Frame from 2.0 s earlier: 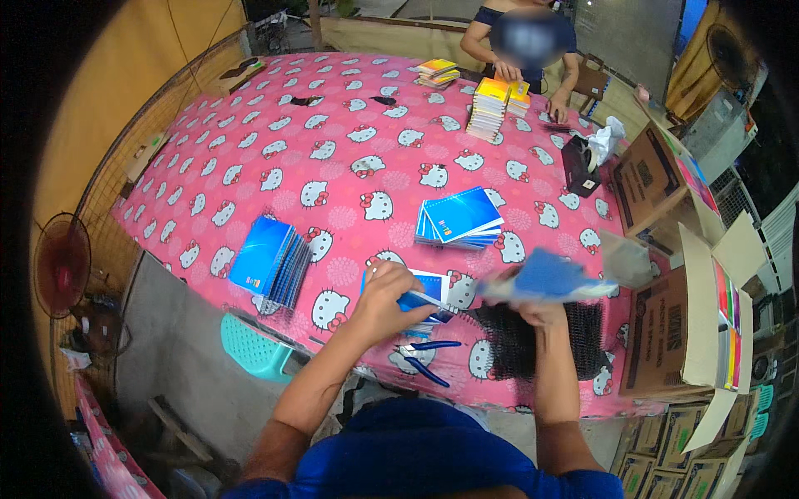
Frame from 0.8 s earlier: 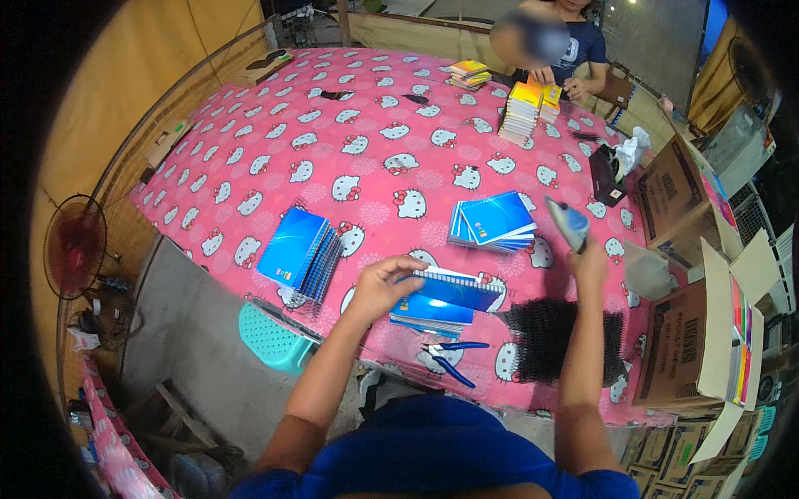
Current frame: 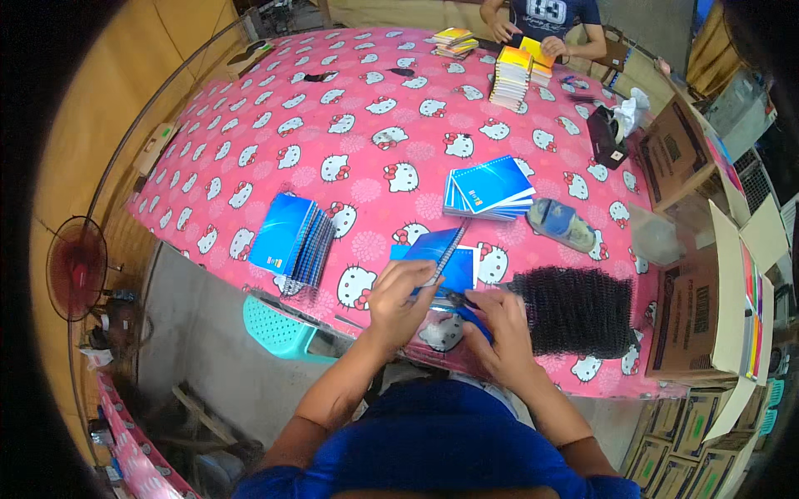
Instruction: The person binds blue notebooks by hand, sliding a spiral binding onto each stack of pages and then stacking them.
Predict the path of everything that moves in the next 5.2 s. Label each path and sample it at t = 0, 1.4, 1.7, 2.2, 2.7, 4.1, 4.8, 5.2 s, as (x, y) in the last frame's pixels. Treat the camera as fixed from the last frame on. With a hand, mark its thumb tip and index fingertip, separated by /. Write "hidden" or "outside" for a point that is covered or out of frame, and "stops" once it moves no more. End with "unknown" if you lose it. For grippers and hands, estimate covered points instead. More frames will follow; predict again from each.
blue and grey slipper: (562, 226) (562, 226) (562, 226) (562, 226) (562, 226) (568, 204) (572, 247) (508, 239)
blue-handled cutting pliers: (466, 311) (469, 340) stops
blue notebook: (431, 254) (289, 237) stops
black spiral coil: (449, 251) (315, 236) hidden hidden hidden hidden hidden hidden
black spiral coil: hidden hidden (598, 308) (502, 272) (492, 269) (496, 283) (495, 285) (477, 270)
left hand: (435, 283)/(431, 273) (415, 231)/(413, 202) (456, 251)/(452, 242) (461, 269)/(454, 259) (458, 262)/(453, 253) (464, 276)/(454, 257) (467, 276)/(456, 258) (464, 266)/(457, 242)
right hand: (468, 333)/(474, 296) (594, 298)/(605, 301) (601, 290)/(609, 287) (501, 271)/(502, 256) (493, 273)/(486, 259) (573, 238)/(582, 225) (539, 272)/(543, 236) (522, 259)/(520, 226)

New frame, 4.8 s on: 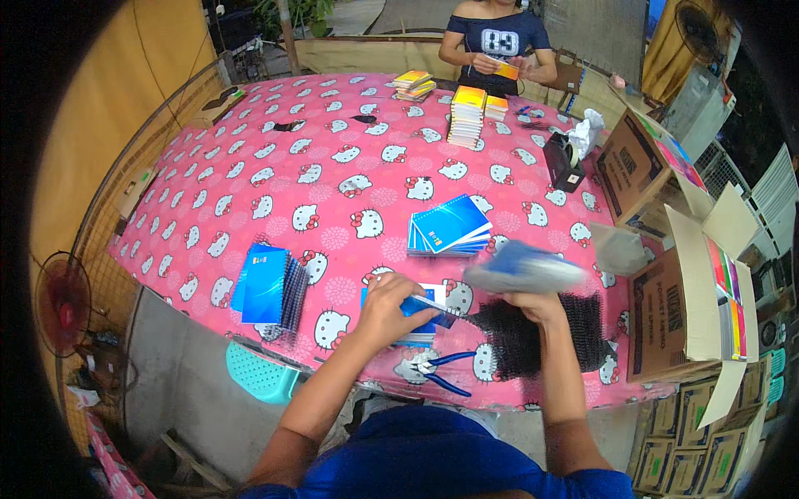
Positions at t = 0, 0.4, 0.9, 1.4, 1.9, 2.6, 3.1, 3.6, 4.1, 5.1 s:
blue and grey slipper: (526, 271) (467, 271) (462, 272) (512, 244) (525, 252) stops
blue-handled cutting pliers: (442, 369) (442, 369) (442, 369) (442, 369) (438, 341) (431, 363) (440, 369) stops
blue notebook: (423, 309) (429, 309) (409, 309) (392, 276) (396, 292) (250, 283) stops
blue notebook: hidden hidden (396, 313) (396, 313) (396, 313) (396, 313) (396, 313) (406, 306) (414, 306) (413, 305)
black spiral coil: (459, 316) (440, 304) (418, 304) (403, 277) (410, 290) (273, 281) (273, 276) (273, 276) hidden hidden
black spiral coil: hidden hidden hidden hidden hidden hidden hidden (523, 312) (466, 297) (449, 301)
left hand: (431, 310)/(419, 294) (426, 301)/(418, 280) (384, 300)/(386, 281) (390, 304)/(379, 295) (404, 314)/(393, 310) (226, 299)/(226, 305) (247, 269)/(227, 259) (416, 285)/(414, 278) (421, 297)/(422, 289) (420, 302)/(414, 292)
right hand: (499, 298)/(499, 264) (484, 289)/(478, 258) (465, 299)/(452, 266) (521, 263)/(530, 252) (436, 357)/(441, 325) (440, 373)/(441, 357) (560, 307)/(571, 306) (521, 304)/(521, 292) (462, 301)/(460, 287) (437, 301)/(443, 286)

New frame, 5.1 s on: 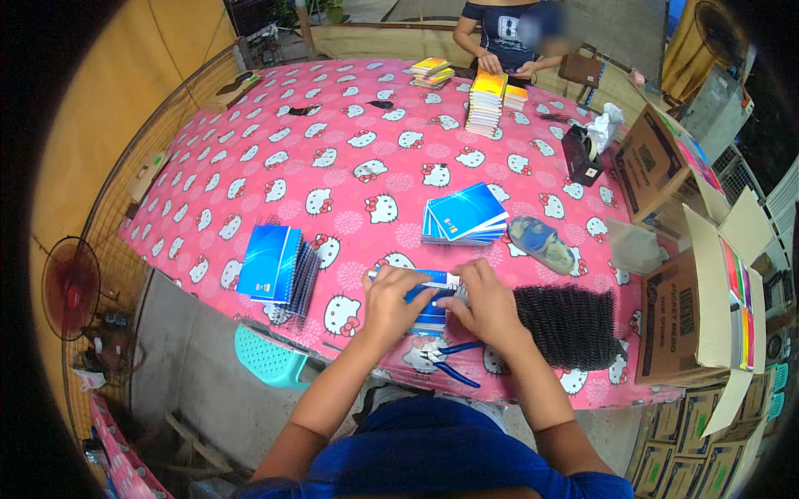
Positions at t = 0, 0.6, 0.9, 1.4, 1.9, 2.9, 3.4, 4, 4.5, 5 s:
blue and grey slipper: (542, 245) (546, 214) (538, 285) (465, 265) (454, 259) (539, 247) stops
blue-handled cutting pliers: (449, 359) (449, 359) (449, 359) (449, 359) (449, 359) (448, 354) (465, 341) (444, 340) (427, 355) (454, 358)
blue notebook: (424, 293) (422, 296) (433, 297) (430, 295) (420, 296) (411, 291) (410, 292) (410, 291) (393, 294) (263, 260)
black spiral coil: (461, 291) (462, 302) (470, 303) (446, 291) (432, 289) (422, 297) (434, 296) (426, 294) (420, 290) (281, 263)
left hand: (431, 291)/(426, 281) (434, 297)/(422, 278) (445, 305)/(435, 285) (428, 289)/(422, 264) (394, 282)/(397, 263) (412, 325)/(405, 309) (418, 342)/(423, 326) (413, 320)/(409, 310) (399, 323)/(405, 315) (231, 274)/(228, 276)
right hand: (449, 290)/(456, 276) (546, 243)/(553, 221) (498, 299)/(491, 271) (491, 291)/(483, 266) (486, 268)/(480, 246) (455, 368)/(456, 343) (463, 351)/(467, 329) (443, 352)/(449, 323) (436, 348)/(427, 346) (442, 293)/(456, 286)

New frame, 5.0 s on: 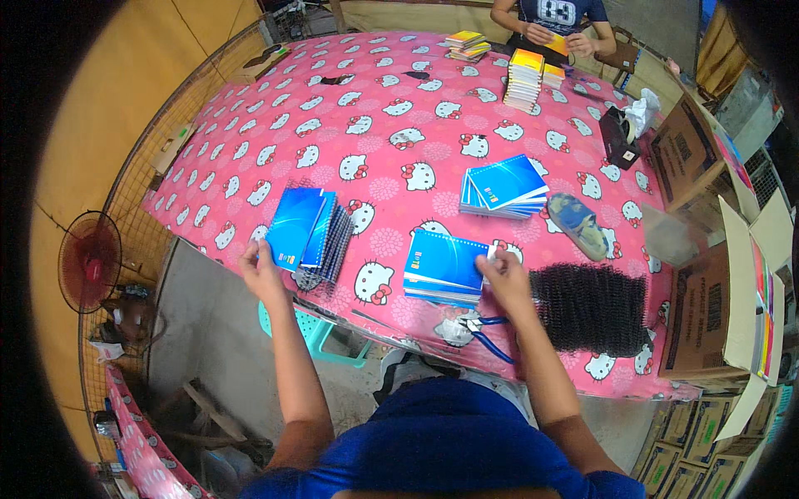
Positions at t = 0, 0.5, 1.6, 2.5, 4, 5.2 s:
blue notebook: (447, 261) (454, 254) (512, 261) (523, 252) (624, 258) (521, 252)
blue notebook with loose white pages: hidden hidden (381, 193) (422, 189) (409, 205) (413, 197)
left hand: (260, 241)/(257, 243) (428, 253)/(424, 235) (362, 205)/(357, 195) (402, 221)/(397, 208) (391, 202)/(390, 206) (406, 208)/(383, 200)
right hand: (476, 266)/(490, 260) (482, 269)/(494, 247) (533, 271)/(542, 258) (547, 262)/(558, 252) (588, 233)/(582, 226) (532, 260)/(543, 249)

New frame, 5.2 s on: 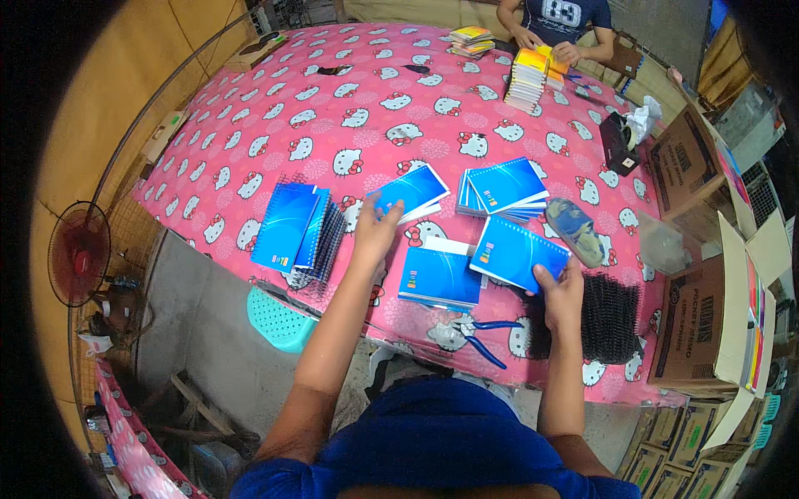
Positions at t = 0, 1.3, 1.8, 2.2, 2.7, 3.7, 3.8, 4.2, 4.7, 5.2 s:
blue and grey slipper: (574, 231) (574, 231) (574, 231) (574, 231) (574, 231) (571, 223) (587, 220) (555, 277) (509, 256) (508, 253)
blue notebook: (519, 256) (459, 278) (452, 276) (453, 280) (451, 278) (450, 280) (457, 278) (461, 282) (461, 277) (449, 271)
black spiral coil: hidden hidden (558, 290) (526, 286) (495, 279) (492, 286) (498, 287) (494, 291) (483, 280) (464, 269)
left hand: (401, 205)/(377, 195) (384, 226)/(354, 203) (456, 269)/(459, 264) (466, 277)/(460, 266) (467, 276)/(461, 269) (462, 285)/(456, 263) (464, 286)/(458, 265) (473, 290)/(466, 273) (470, 285)/(467, 255) (439, 268)/(435, 242)
right hand: (530, 266)/(542, 254) (475, 281)/(491, 265) (543, 282)/(565, 277) (535, 278)/(540, 264) (492, 280)/(490, 268) (576, 251)/(589, 228) (584, 246)/(599, 222) (530, 288)/(529, 262) (530, 277)/(526, 248) (506, 268)/(503, 235)

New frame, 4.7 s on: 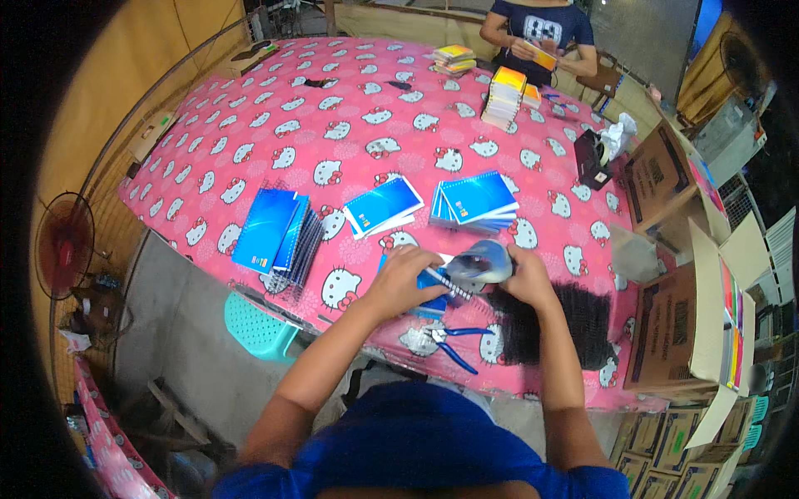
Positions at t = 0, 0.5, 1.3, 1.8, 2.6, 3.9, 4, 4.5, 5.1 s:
blue and grey slipper: (481, 264) (480, 261) (535, 239) (541, 246) stops
blue-handled cutting pliers: (452, 343) (452, 343) (452, 343) (456, 321) (446, 331) (454, 347) stops
blue notebook: (434, 284) (423, 279) (424, 247) (422, 275) (420, 276) (274, 227) stops
blue notebook: (427, 303) (427, 303) (427, 303) (427, 303) (427, 303) (431, 275) stops
black spiral coil: (456, 289) (438, 278) (436, 245) (436, 275) (440, 276) (296, 234) stops
black spiral coil: hidden hidden hidden hidden hidden (542, 304) (544, 302) (477, 287) (469, 287)
left hand: (443, 292)/(440, 263) (414, 276)/(411, 251) (425, 269)/(416, 258) (423, 299)/(417, 292) (422, 294)/(420, 286) (447, 286)/(445, 277) (448, 286)/(446, 277) (444, 284)/(439, 276) (443, 283)/(438, 274)
right hand: (502, 288)/(498, 260) (478, 278)/(476, 247) (538, 264)/(550, 250) (452, 336)/(461, 312) (449, 327)/(441, 320) (542, 296)/(552, 297) (543, 294)/(551, 295) (475, 292)/(475, 277) (464, 285)/(467, 277)

